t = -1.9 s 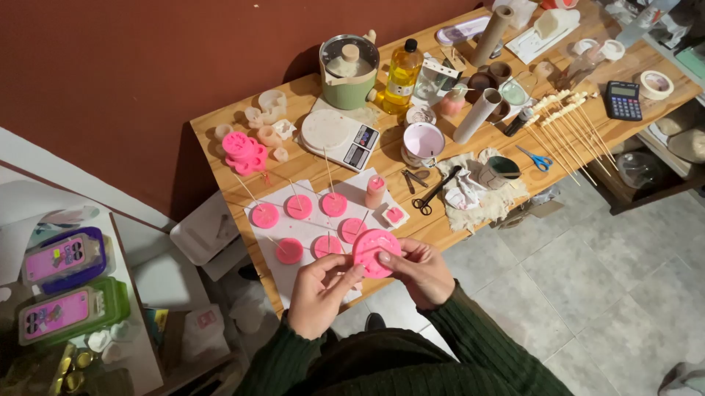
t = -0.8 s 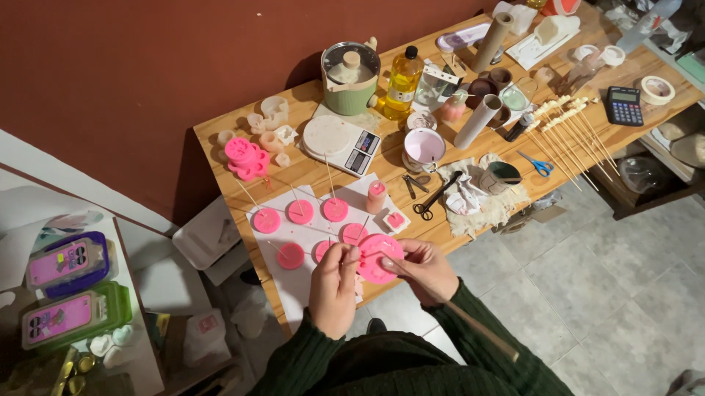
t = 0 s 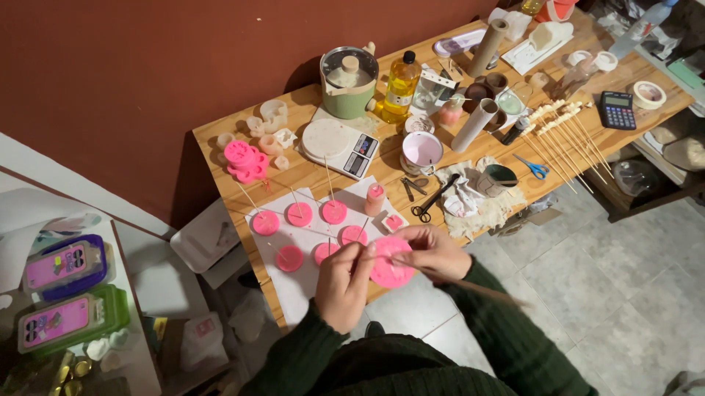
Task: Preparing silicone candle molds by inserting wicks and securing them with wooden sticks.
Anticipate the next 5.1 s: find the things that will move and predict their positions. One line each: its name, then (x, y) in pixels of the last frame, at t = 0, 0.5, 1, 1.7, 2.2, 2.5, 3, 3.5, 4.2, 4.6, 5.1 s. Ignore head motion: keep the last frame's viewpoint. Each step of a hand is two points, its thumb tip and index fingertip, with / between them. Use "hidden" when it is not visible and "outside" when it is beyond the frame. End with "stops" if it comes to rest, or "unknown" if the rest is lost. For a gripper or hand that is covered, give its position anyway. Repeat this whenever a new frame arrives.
pink silicone flower mold with wax and wooden stick: (391, 262) (388, 259) (392, 258) (392, 248) (398, 265) (398, 268) (390, 264) (391, 278) (396, 274) (391, 269) (393, 285)
left hand: (371, 249)/(372, 272) (370, 252)/(367, 275) (369, 256)/(378, 267) (376, 235)/(371, 262) (381, 251)/(379, 270) (372, 251)/(378, 271) (380, 246)/(364, 265) (377, 245)/(362, 280) (376, 243)/(364, 272) (382, 248)/(365, 266) (385, 252)/(372, 282)
right hand: (401, 262)/(387, 249) (383, 267)/(373, 253) (387, 267)/(376, 250) (383, 264)/(390, 258) (395, 260)/(387, 253) (399, 264)/(386, 255) (383, 263)/(384, 252) (394, 284)/(386, 268) (396, 280)/(388, 263) (392, 270)/(388, 255) (396, 290)/(388, 271)

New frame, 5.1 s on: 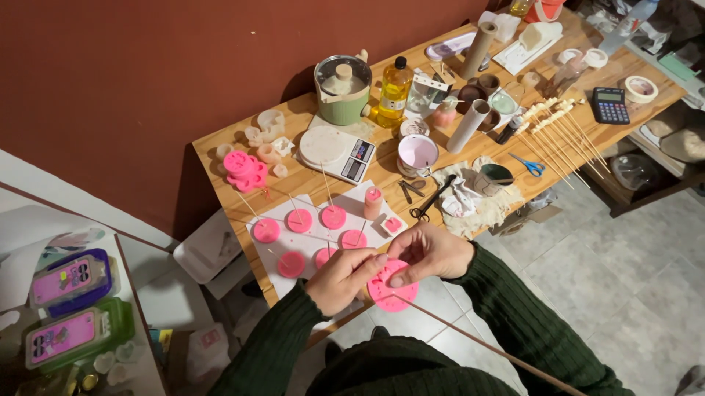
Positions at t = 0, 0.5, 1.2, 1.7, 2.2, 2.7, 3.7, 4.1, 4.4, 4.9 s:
pink silicone flower mold with wax and wooden stick: (392, 285) (387, 273) (389, 287) (368, 255) (368, 266) (366, 270) (365, 273) (362, 229) (367, 238) (378, 240)
left hand: (383, 253)/(371, 283) (371, 244)/(360, 276) (378, 250)/(366, 283) (363, 245)/(360, 255) (372, 263)/(363, 271) (366, 270)/(366, 262) (362, 276)/(363, 263) (343, 232)/(345, 230) (358, 246)/(348, 221) (370, 241)/(361, 234)
right hand: (396, 290)/(387, 271) (392, 273)/(388, 262) (396, 289)/(386, 271) (387, 243)/(378, 239) (386, 267)/(381, 254) (388, 265)/(378, 259) (389, 266)/(378, 263) (383, 238)/(378, 238) (384, 231)/(372, 231) (379, 238)/(378, 234)

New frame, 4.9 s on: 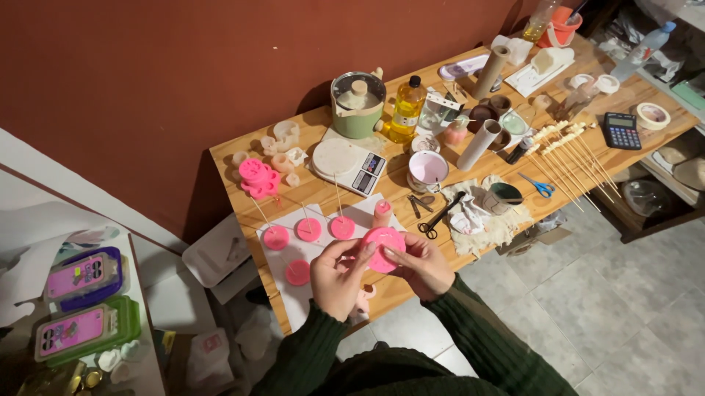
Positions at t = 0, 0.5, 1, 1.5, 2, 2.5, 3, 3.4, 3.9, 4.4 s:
pink silicone flower mold with wax and wooden stick: (383, 250) (384, 258) (383, 251) (377, 253) (379, 253) (380, 248) (382, 257) (381, 257) (377, 249) (372, 258)
left hand: (376, 250)/(366, 243) (362, 239)/(369, 249) (367, 241)/(366, 245) (354, 249)/(354, 247) (361, 247)/(360, 245) (368, 235)/(364, 239) (369, 233)/(368, 246) (366, 232)/(371, 241) (359, 234)/(360, 241) (364, 237)/(359, 242)
right hand: (385, 248)/(384, 244) (387, 258)/(383, 248) (396, 251)/(387, 246) (401, 250)/(387, 248) (403, 248)/(393, 244) (393, 253)/(390, 246) (391, 264)/(388, 247) (390, 267)/(385, 252) (398, 263)/(389, 239) (389, 253)/(389, 237)

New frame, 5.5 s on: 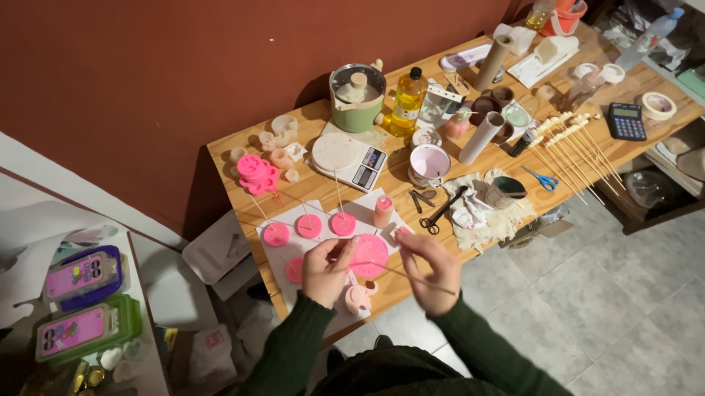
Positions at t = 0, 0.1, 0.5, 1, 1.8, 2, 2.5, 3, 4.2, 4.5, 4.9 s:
pink silicone flower mold with wax and wooden stick: (368, 255) (370, 250) (378, 252) (377, 254) (367, 264) (355, 270) (357, 269) (360, 270) (359, 281) (362, 293) (364, 290)
left hand: (357, 241)/(355, 245) (357, 245)/(355, 244) (372, 265)/(366, 255) (362, 262)/(367, 253) (360, 267)/(355, 262) (347, 271)/(342, 271) (347, 285)/(348, 279) (354, 281)/(352, 276) (350, 301)/(350, 291) (353, 311)/(352, 304) (351, 305)/(351, 300)
right hand: (401, 248)/(397, 235) (393, 280)/(392, 257) (377, 273)/(387, 254) (379, 278)/(392, 245) (363, 287)/(379, 252) (364, 285)/(378, 261) (357, 290)/(360, 268) (354, 283)/(362, 267) (354, 295)/(365, 289) (364, 305)/(370, 297) (371, 301)/(373, 295)

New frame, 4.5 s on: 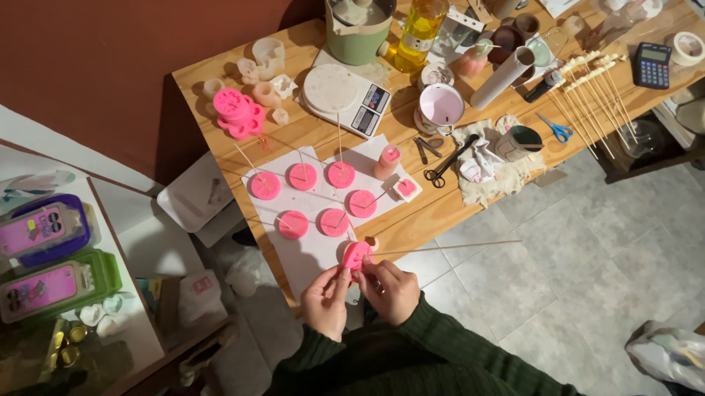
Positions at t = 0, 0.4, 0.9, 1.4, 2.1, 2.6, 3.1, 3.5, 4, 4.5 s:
pink silicone flower mold with wax and wooden stick: (356, 257) (358, 255) (352, 260) (347, 263) (379, 264) (372, 277) (370, 276) (371, 264) (373, 286) (371, 276)
left hand: (346, 276)/(344, 266) (344, 268)/(342, 262) (337, 273)/(339, 266) (332, 277)/(334, 271) (368, 279)/(364, 273) (356, 284)/(362, 273) (350, 285)/(361, 274) (365, 283)/(354, 268) (363, 266)/(364, 253) (354, 254)/(359, 242)
right hand: (360, 273)/(366, 265) (367, 270)/(370, 263) (399, 223)/(398, 232) (431, 237)/(427, 250) (405, 265)/(394, 258) (399, 283)/(390, 270) (396, 281)/(379, 265) (392, 276)/(385, 264) (395, 294)/(388, 274) (394, 268)/(382, 258)

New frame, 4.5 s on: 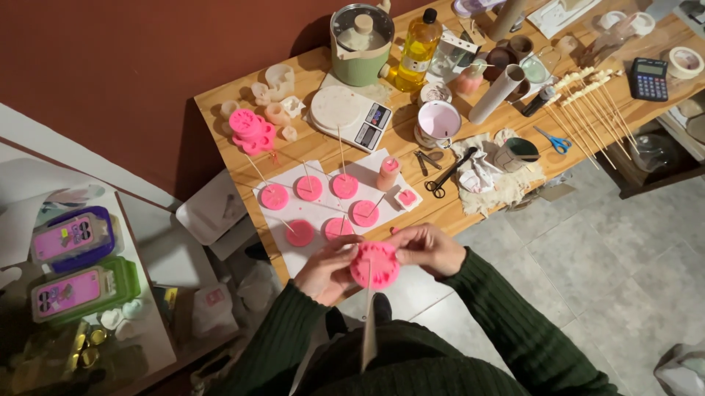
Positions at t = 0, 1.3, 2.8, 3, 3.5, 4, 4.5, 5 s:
pink silicone flower mold with wax and wooden stick: (374, 266) (372, 233) (384, 237) (386, 236) (384, 227) (390, 226) (388, 235) (385, 240)
left hand: (358, 246)/(364, 237) (364, 232)/(355, 225) (367, 235)/(361, 231) (367, 235)/(363, 227) (381, 236)/(365, 220) (382, 248)/(374, 219) (377, 233)/(373, 221) (372, 227)/(370, 224)
right hand: (395, 258)/(385, 250) (363, 252)/(387, 222) (406, 238)/(402, 231) (408, 238)/(404, 231) (391, 243)/(410, 220) (378, 246)/(403, 215) (376, 256)/(395, 231) (371, 256)/(388, 234)

